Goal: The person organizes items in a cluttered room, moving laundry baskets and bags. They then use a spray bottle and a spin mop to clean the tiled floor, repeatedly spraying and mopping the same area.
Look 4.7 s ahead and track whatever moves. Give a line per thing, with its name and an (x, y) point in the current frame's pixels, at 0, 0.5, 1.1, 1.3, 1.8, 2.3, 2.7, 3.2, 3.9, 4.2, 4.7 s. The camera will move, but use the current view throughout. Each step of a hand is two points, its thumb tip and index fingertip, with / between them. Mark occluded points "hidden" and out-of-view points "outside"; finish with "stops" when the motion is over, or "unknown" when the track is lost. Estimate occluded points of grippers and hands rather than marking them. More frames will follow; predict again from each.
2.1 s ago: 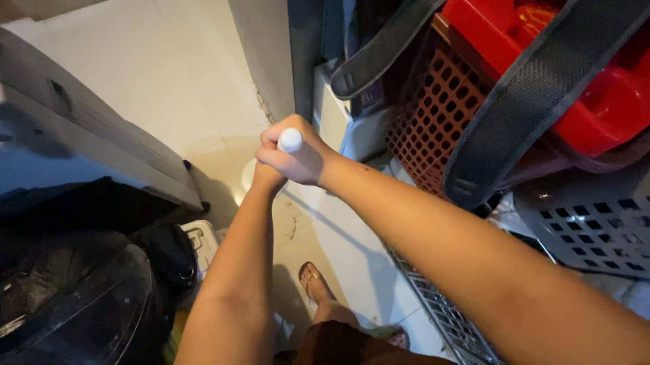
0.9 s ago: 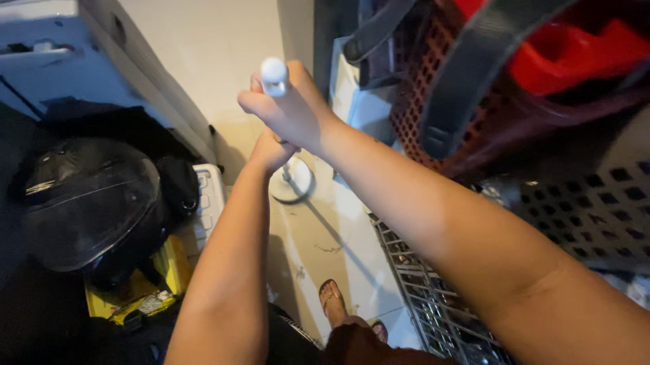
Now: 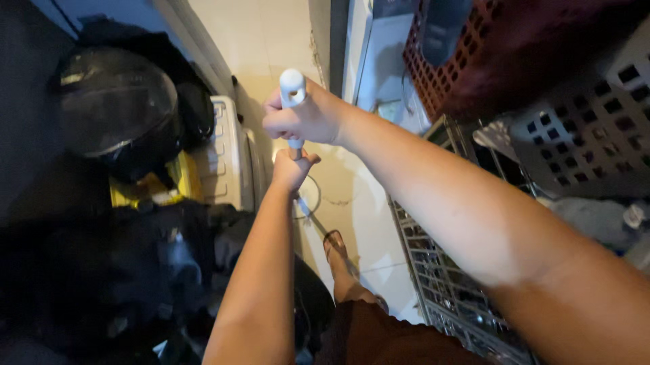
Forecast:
spin mop with white handle: (296, 147) (321, 183) (382, 148) (380, 155) (394, 195) (389, 212) (359, 192) (359, 215) (360, 288) (340, 263) (314, 271)
left hand: (317, 161)/(305, 165) (345, 186)/(334, 194) (388, 149)/(383, 146) (389, 159)/(383, 159) (408, 210)/(397, 210) (400, 206)/(390, 209) (363, 190)/(354, 183) (369, 214)/(360, 218) (379, 266)/(370, 268) (361, 237)/(355, 216) (323, 250)/(319, 239)
right hand: (273, 129)/(288, 134) (290, 171)/(313, 173) (381, 144)/(391, 150) (378, 151)/(392, 161) (378, 156)/(385, 163) (370, 168)/(387, 179) (351, 189)/(359, 197) (348, 200)/(351, 211) (324, 296)/(340, 293) (310, 285)/(325, 284) (304, 339)/(322, 339)

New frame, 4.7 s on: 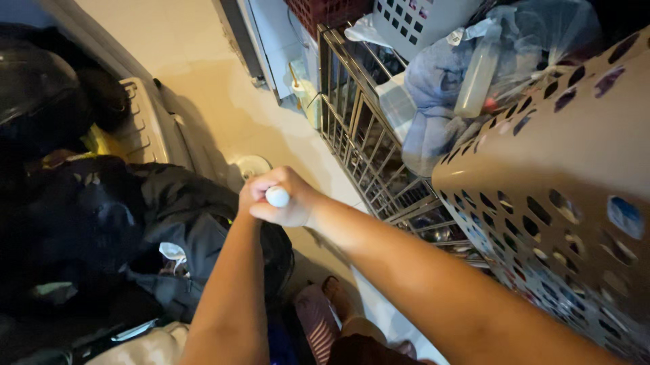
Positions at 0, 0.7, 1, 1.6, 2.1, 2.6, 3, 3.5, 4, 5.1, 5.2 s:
spin mop with white handle: (267, 187) (363, 228) (384, 235) (364, 227) (389, 248) (339, 205) (340, 212) (360, 291) (361, 293) (339, 254) (349, 257)
left hand: (279, 186)/(273, 178) (371, 227)/(365, 207) (381, 226)/(378, 213) (364, 218)/(358, 221) (378, 230)/(372, 233) (346, 195)/(336, 199) (346, 201)/(337, 210) (323, 331)/(353, 317) (330, 328)/(357, 314) (320, 232)/(327, 248) (356, 223)/(349, 240)
right hand: (259, 209)/(273, 205) (359, 230)/(371, 241) (390, 264)/(406, 271) (373, 248)/(387, 256) (432, 296)/(450, 305) (339, 217)/(350, 224) (323, 205)/(337, 209) (334, 347)/(367, 347) (344, 348)/(375, 344) (321, 290)/(348, 293) (336, 286)/(359, 293)

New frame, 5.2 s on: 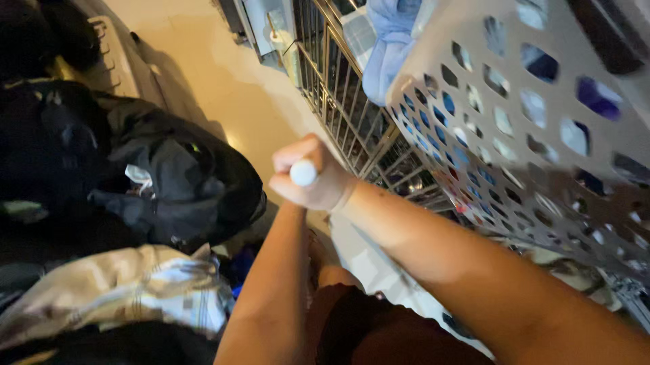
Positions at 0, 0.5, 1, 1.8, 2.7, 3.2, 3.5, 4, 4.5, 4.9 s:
spin mop with white handle: (301, 173) (331, 191) (329, 183) (335, 177) (310, 140) (327, 180) (308, 143) (281, 94) (263, 75) (267, 103)
left hand: (315, 155)/(307, 169) (338, 180)/(330, 188) (342, 178)/(333, 180) (347, 170)/(341, 173) (323, 142)/(321, 138) (333, 183)/(324, 184) (320, 148)/(310, 147) (303, 96)/(301, 87) (279, 91)/(275, 76) (285, 112)/(280, 111)
right hand: (276, 179)/(296, 184) (334, 226)/(354, 225) (332, 209)/(348, 208) (347, 195)/(364, 202) (290, 135)/(304, 138) (336, 206)/(352, 205) (310, 144)/(324, 146) (256, 71)/(267, 78) (250, 66)/(259, 66) (246, 92)/(263, 100)

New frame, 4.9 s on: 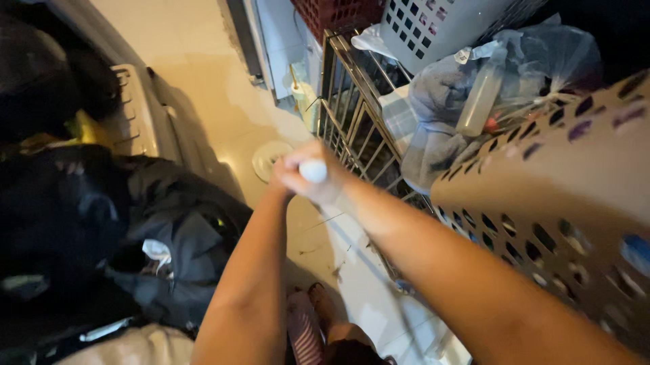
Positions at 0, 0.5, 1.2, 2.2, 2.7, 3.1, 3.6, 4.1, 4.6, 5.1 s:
spin mop with white handle: (297, 167) (290, 197) (310, 174) (315, 191) (321, 182) (318, 178) (322, 189) (319, 221) (275, 201) (298, 241)
left hand: (311, 168)/(305, 165) (313, 198)/(304, 202) (328, 169)/(323, 165) (335, 195)/(329, 196) (343, 182)/(331, 187) (335, 169)/(330, 160) (340, 182)/(329, 160) (342, 219)/(332, 219) (297, 193)/(288, 172) (310, 229)/(301, 220)
right hand: (282, 173)/(298, 181) (243, 172)/(259, 178) (276, 146)/(301, 163) (278, 172)/(296, 178) (294, 153)/(316, 165) (301, 178)/(314, 182) (297, 197)/(317, 200) (273, 214)/(290, 220) (230, 214)/(252, 218) (278, 269)/(290, 272)

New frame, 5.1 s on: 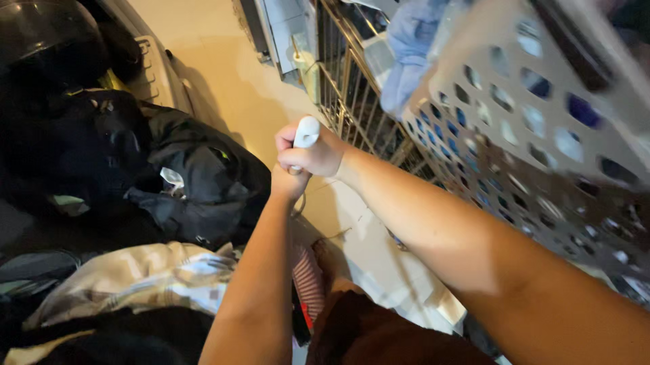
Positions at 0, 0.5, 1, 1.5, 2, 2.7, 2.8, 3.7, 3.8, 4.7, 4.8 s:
spin mop with white handle: (299, 162) (382, 196) (354, 155) (330, 130) (356, 155) (450, 265) (456, 276) (420, 304) (436, 305) outside outside
left hand: (310, 164)/(301, 159) (391, 202)/(389, 181) (365, 162)/(360, 148) (334, 139)/(331, 128) (363, 151)/(359, 149) (445, 269)/(443, 261) (446, 274)/(437, 266) (422, 266)/(418, 250) (434, 284)/(427, 266) (504, 301)/(490, 291) (478, 289)/(463, 282)
right hand: (282, 161)/(292, 164) (378, 193)/(387, 198) (335, 118)/(349, 126) (318, 125)/(330, 128) (342, 148)/(350, 156) (463, 257)/(473, 270) (484, 274)/(498, 284) (423, 340)/(434, 345) (449, 345)/(462, 352) outside outside

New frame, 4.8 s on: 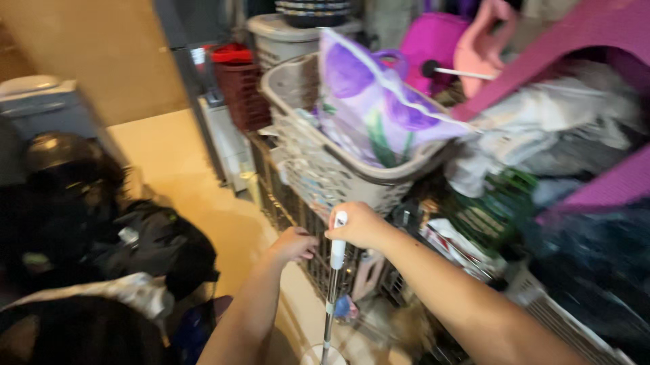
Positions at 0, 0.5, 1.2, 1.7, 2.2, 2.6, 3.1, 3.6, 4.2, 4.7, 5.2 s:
spin mop with white handle: (332, 294) (289, 226) (291, 187) (295, 178) (286, 191) (284, 220) (342, 289) (362, 346) outside outside outside
translucent spray bottle: hidden hidden (320, 129) (327, 135) (280, 148) (241, 223) (240, 340) outside outside outside outside
left hand: (317, 242)/(314, 245) (261, 195)/(261, 199) (306, 146)/(305, 150) (338, 150)/(323, 146) (287, 170)/(286, 163) (258, 238)/(250, 235) (263, 336)/(253, 330) (252, 350)/(224, 320) (273, 341)/(246, 311) outside outside
right hand: (329, 237)/(335, 231) (282, 165)/(284, 148) (293, 148)/(296, 143) (300, 150)/(302, 147) (285, 149)/(287, 147) (279, 162)/(275, 158) (355, 225)/(354, 216) (397, 271)/(398, 268) (413, 298)/(414, 296) outside outside

